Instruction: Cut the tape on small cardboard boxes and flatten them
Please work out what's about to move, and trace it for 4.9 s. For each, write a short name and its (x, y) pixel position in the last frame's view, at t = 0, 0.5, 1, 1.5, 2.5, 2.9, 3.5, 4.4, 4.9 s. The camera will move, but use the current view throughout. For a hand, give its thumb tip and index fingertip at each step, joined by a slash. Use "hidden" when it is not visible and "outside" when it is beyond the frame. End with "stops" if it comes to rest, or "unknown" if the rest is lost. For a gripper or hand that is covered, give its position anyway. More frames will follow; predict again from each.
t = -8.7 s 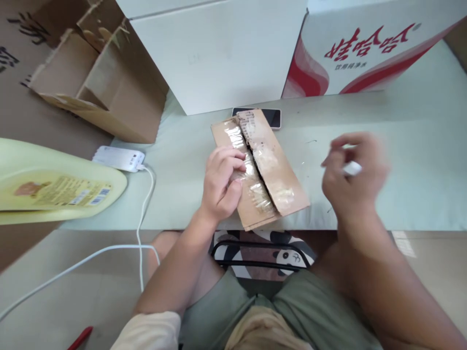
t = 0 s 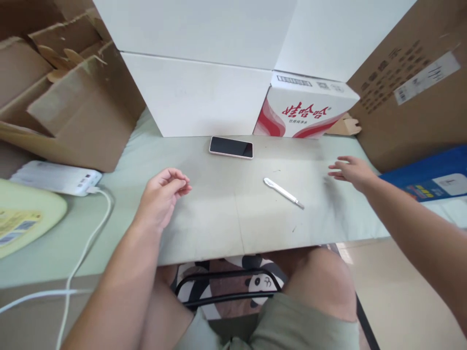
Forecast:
taller taped cardboard box: (66, 115) (66, 115) (59, 115) (204, 200) (232, 205) (219, 189) (233, 182) (224, 217) (224, 217)
white utility knife: (283, 193) (283, 193) (283, 193) (283, 193) (283, 193) (283, 193) (283, 193) (278, 190) (277, 179)
left hand: (188, 180)/(180, 180) (83, 186)/(68, 192) (44, 200)/(30, 206) (65, 186)/(57, 178) (193, 184)/(190, 171) (167, 175)/(173, 171) (207, 205)/(213, 230) (184, 187)/(188, 180) (184, 187)/(189, 179)
right hand: (331, 166)/(335, 160) (143, 167)/(125, 162) (61, 155)/(58, 161) (232, 193)/(239, 199) (283, 214)/(268, 209) (272, 193)/(261, 187) (276, 214)/(265, 191) (283, 192)/(274, 196) (277, 186)/(275, 180)

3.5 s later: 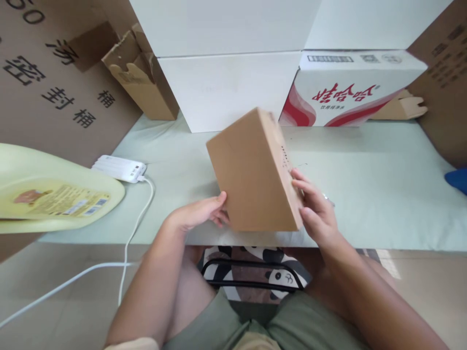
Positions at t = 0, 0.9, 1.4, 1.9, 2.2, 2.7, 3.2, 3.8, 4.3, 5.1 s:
taller taped cardboard box: (254, 173) (245, 207) stops
white utility knife: (327, 199) (303, 184) (302, 172) (341, 237) (324, 225) (343, 248) (319, 238) (322, 240) (333, 246) (325, 244)
left hand: (229, 194)/(234, 218) (208, 177)/(212, 170) stops
right hand: (298, 207)/(288, 183) (308, 185)/(297, 189) (301, 179)/(300, 173) (290, 222)/(329, 236) (288, 216)/(292, 220) (293, 237)/(280, 233) (280, 222)/(278, 232) (288, 222)/(285, 238) (292, 229)/(288, 239) (286, 228)/(282, 244)

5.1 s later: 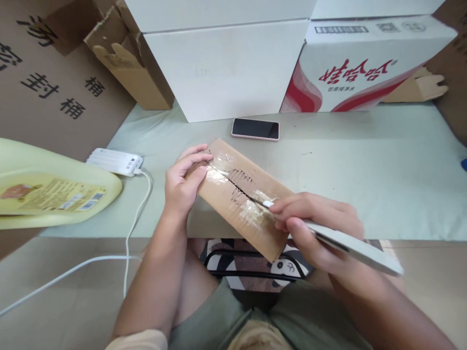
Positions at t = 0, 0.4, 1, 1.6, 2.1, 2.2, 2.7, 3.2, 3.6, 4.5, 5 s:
taller taped cardboard box: (245, 198) (247, 199) (248, 199) (247, 200) (247, 200) (248, 201) (250, 203) (252, 203) (252, 203) (252, 209) (250, 209)
white utility knife: (336, 239) (363, 249) (373, 245) (352, 244) (341, 240) (363, 256) (375, 264) (382, 276) (382, 251) (283, 211) (279, 214)
left hand: (205, 167)/(211, 160) (206, 168)/(212, 160) (206, 169)/(213, 160) (208, 167)/(213, 160) (210, 168)/(215, 160) (209, 167)/(215, 160) (210, 169)/(216, 160) (210, 168)/(217, 161) (210, 167)/(216, 160) (228, 177)/(228, 163) (228, 178)/(228, 164)
right hand: (290, 221)/(286, 239) (294, 215)/(293, 234) (314, 219)/(309, 241) (295, 217)/(293, 234) (296, 215)/(290, 234) (296, 217)/(293, 238) (295, 221)/(293, 240) (307, 226)/(307, 250) (356, 228)/(352, 253) (264, 214)/(255, 205) (264, 211)/(254, 208)

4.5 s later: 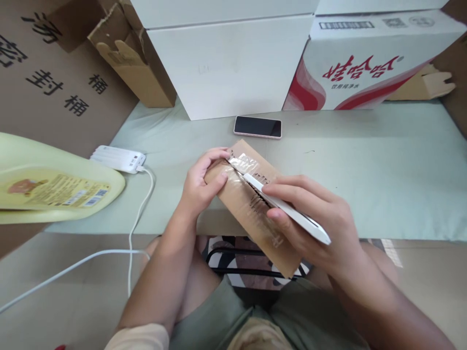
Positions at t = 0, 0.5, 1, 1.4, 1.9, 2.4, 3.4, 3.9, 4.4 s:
taller taped cardboard box: (254, 206) (252, 206) (257, 201) (257, 200) (258, 201) (235, 211) (248, 200) (218, 183) (259, 174)
white utility knife: (286, 207) (282, 210) (378, 178) (318, 191) (318, 191) (318, 191) (318, 191) (318, 191) hidden
left hand: (231, 174)/(230, 160) (230, 175)/(231, 161) (215, 160)/(213, 153) (205, 155)/(210, 154) (216, 166)/(214, 163) (163, 145)/(178, 176) (178, 149)/(187, 169) unknown
right hand: (267, 210)/(258, 201) (266, 207)/(257, 204) (338, 167)/(325, 160) (311, 182)/(294, 162) (300, 192)/(289, 183) (278, 246)/(267, 203) (346, 171)/(315, 176) (300, 198)/(270, 187) (299, 202)/(288, 166)

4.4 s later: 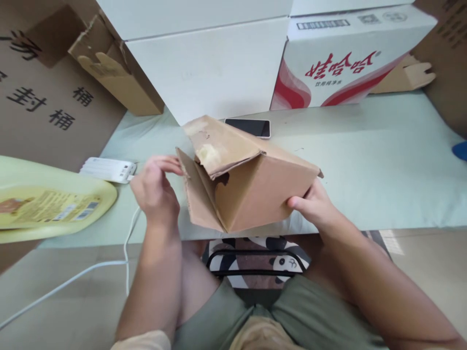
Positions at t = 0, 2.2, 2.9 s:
taller taped cardboard box: (244, 177) (206, 168) (197, 120)
right hand: (284, 202)/(275, 167) (295, 169)/(285, 171) (272, 178)/(277, 186)

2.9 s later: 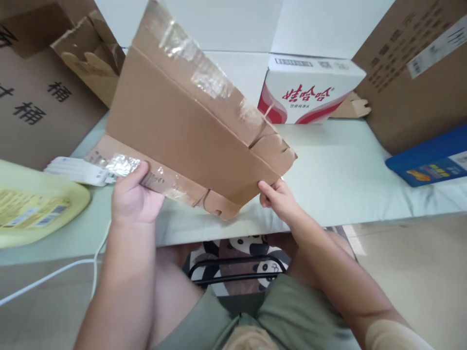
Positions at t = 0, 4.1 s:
taller taped cardboard box: (193, 126) (354, 91)
left hand: (153, 157)/(149, 156) (203, 190)/(188, 205)
right hand: (258, 179)/(261, 189) (322, 129)/(321, 128)

